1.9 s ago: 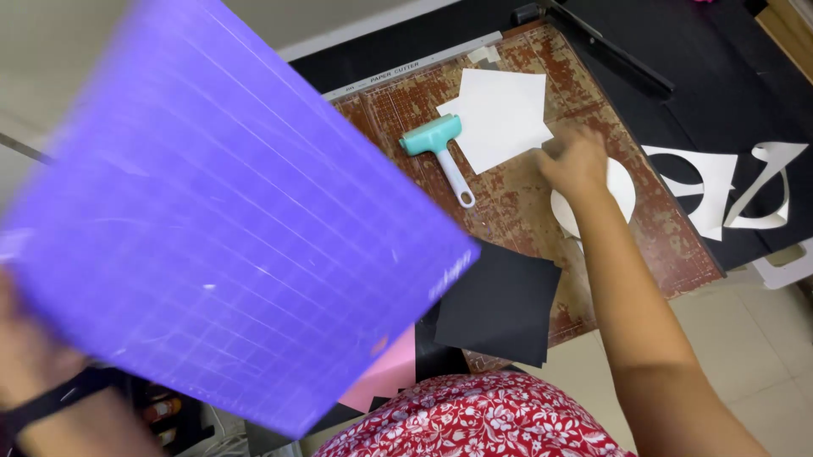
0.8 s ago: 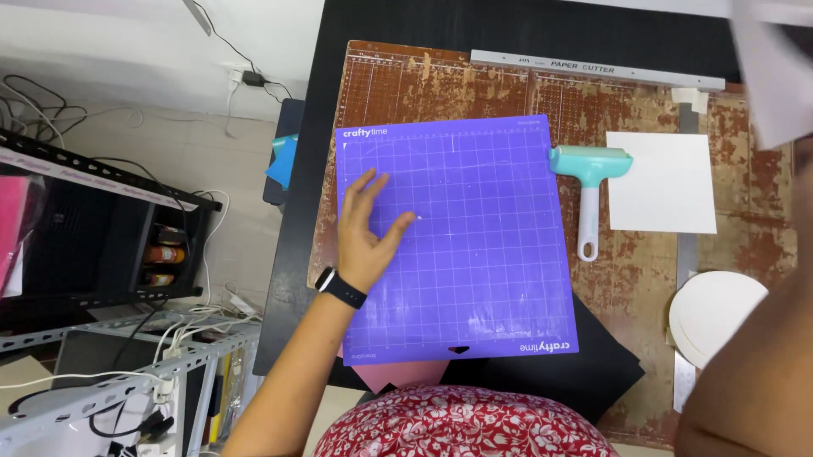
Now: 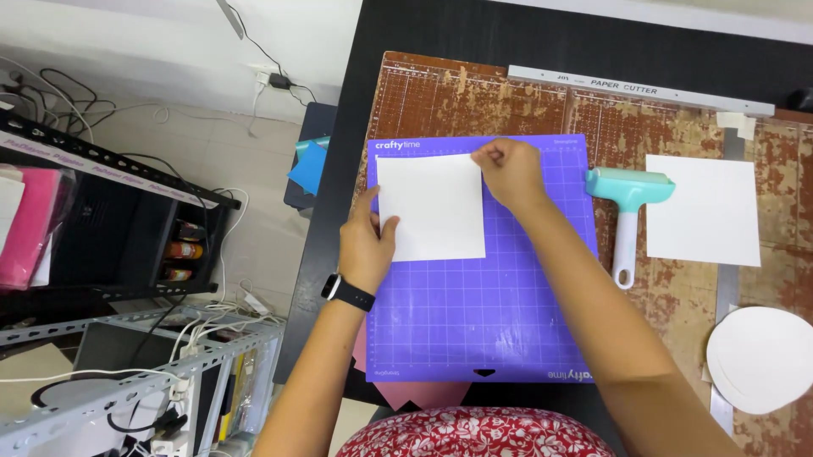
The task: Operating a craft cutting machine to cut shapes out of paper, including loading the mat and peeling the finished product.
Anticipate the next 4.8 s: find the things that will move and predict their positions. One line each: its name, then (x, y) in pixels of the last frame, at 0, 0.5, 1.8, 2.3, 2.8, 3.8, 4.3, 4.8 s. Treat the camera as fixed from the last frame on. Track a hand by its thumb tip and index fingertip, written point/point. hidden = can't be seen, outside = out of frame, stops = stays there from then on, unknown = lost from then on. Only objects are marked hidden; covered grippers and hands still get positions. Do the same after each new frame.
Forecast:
purple gridded cutting mat: (483, 255) (483, 255) (483, 255) (485, 249) (496, 241) (497, 238) (466, 222) outside
white square paper sheet: (431, 207) (429, 204) (429, 206) (429, 209) (433, 203) (426, 196) (388, 187) outside
teal roller with white handle: (628, 212) (628, 212) (630, 211) (483, 261) (433, 135) (472, 202) (617, 131) hidden
left hand: (392, 221)/(375, 192) (389, 213)/(381, 198) (365, 267)/(351, 262) (419, 330)/(411, 324) (421, 323)/(413, 310) (415, 317)/(409, 302) (398, 348)/(384, 319) outside
right hand: (478, 157)/(478, 156) (475, 156)/(478, 158) (606, 222)/(633, 199) (516, 290)/(502, 252) (445, 156)/(446, 138) (484, 236)/(486, 199) (602, 166)/(623, 135) (495, 222)/(487, 191)

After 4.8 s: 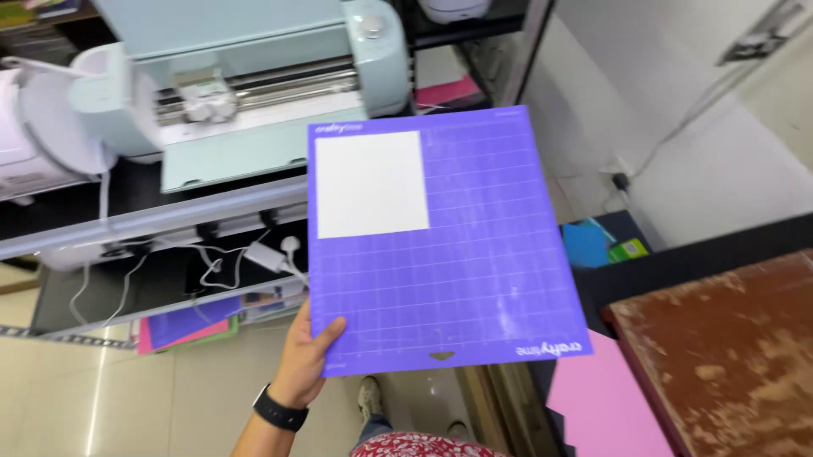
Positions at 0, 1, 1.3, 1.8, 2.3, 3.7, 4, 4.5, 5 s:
purple gridded cutting mat: (433, 232) (285, 196) (286, 184) stops
white square paper sheet: (371, 183) (219, 163) (223, 153) (223, 152) (226, 148) (233, 151) stops
left hand: (343, 321)/(335, 289) (180, 258)/(183, 251) (201, 255)/(206, 241) (201, 253)/(205, 239) (202, 248)/(208, 234) (168, 242)/(148, 199) (165, 243)/(148, 199) stops
right hand: (793, 408)/(803, 388) (393, 204)/(392, 180) (387, 140)/(391, 103) (373, 96)/(370, 43) (374, 103)/(370, 40) (380, 115)/(372, 44) stops

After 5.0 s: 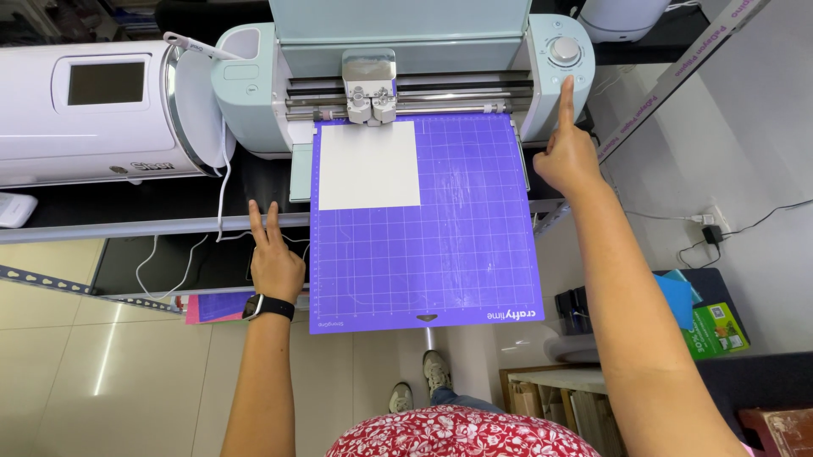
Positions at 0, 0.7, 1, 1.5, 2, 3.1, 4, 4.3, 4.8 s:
right hand: (548, 159)/(573, 78) (556, 160)/(577, 87) (553, 165)/(577, 91) (559, 161)/(576, 87) (570, 156)/(573, 84) (558, 161)/(575, 88) stops

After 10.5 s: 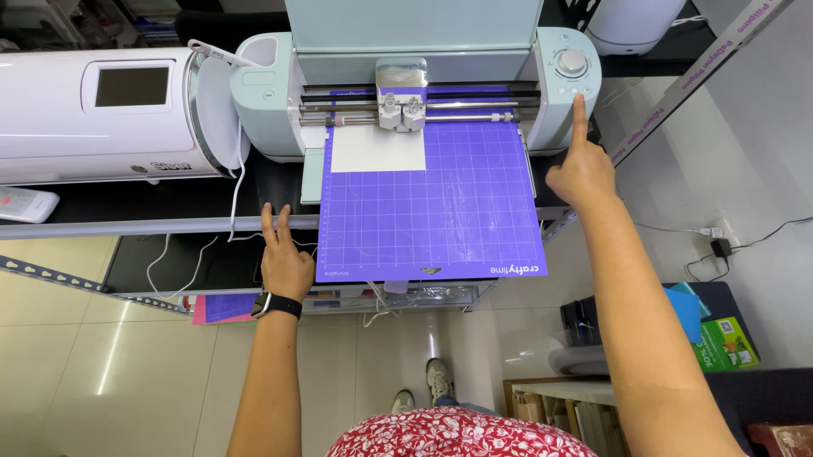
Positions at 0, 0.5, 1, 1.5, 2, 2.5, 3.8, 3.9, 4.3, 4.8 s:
left hand: (293, 259)/(288, 207) (295, 258)/(288, 206) (294, 258)/(288, 207) (295, 259)/(287, 206) (294, 259)/(287, 207) (294, 259)/(286, 207) (289, 253)/(279, 200) (290, 253)/(280, 200) (289, 250)/(280, 198) (289, 232)/(280, 180)
right hand: (565, 172)/(584, 101) (565, 173)/(584, 101) (567, 173)/(586, 101) (565, 173)/(583, 100) (566, 173)/(583, 101) (565, 174)/(583, 103) (571, 168)/(594, 92) (571, 166)/(594, 91) (569, 163)/(589, 88) (570, 145)/(594, 68)

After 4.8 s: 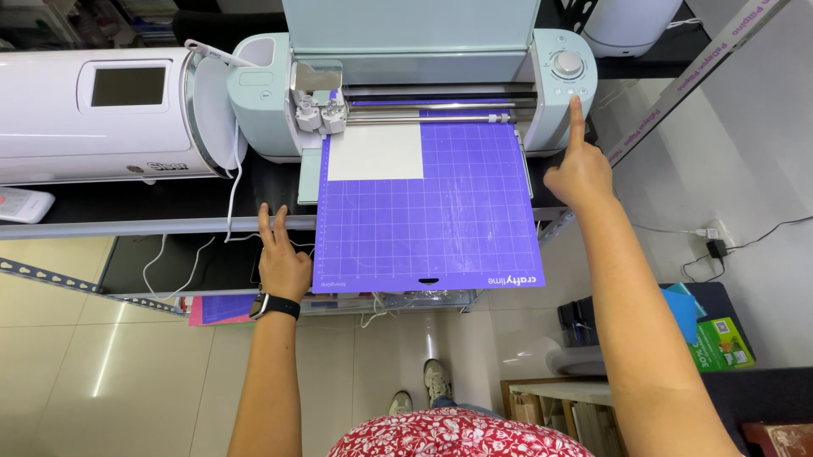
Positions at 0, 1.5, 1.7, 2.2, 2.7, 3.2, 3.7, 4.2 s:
right hand: (563, 174)/(580, 103) (553, 173)/(564, 109) stops

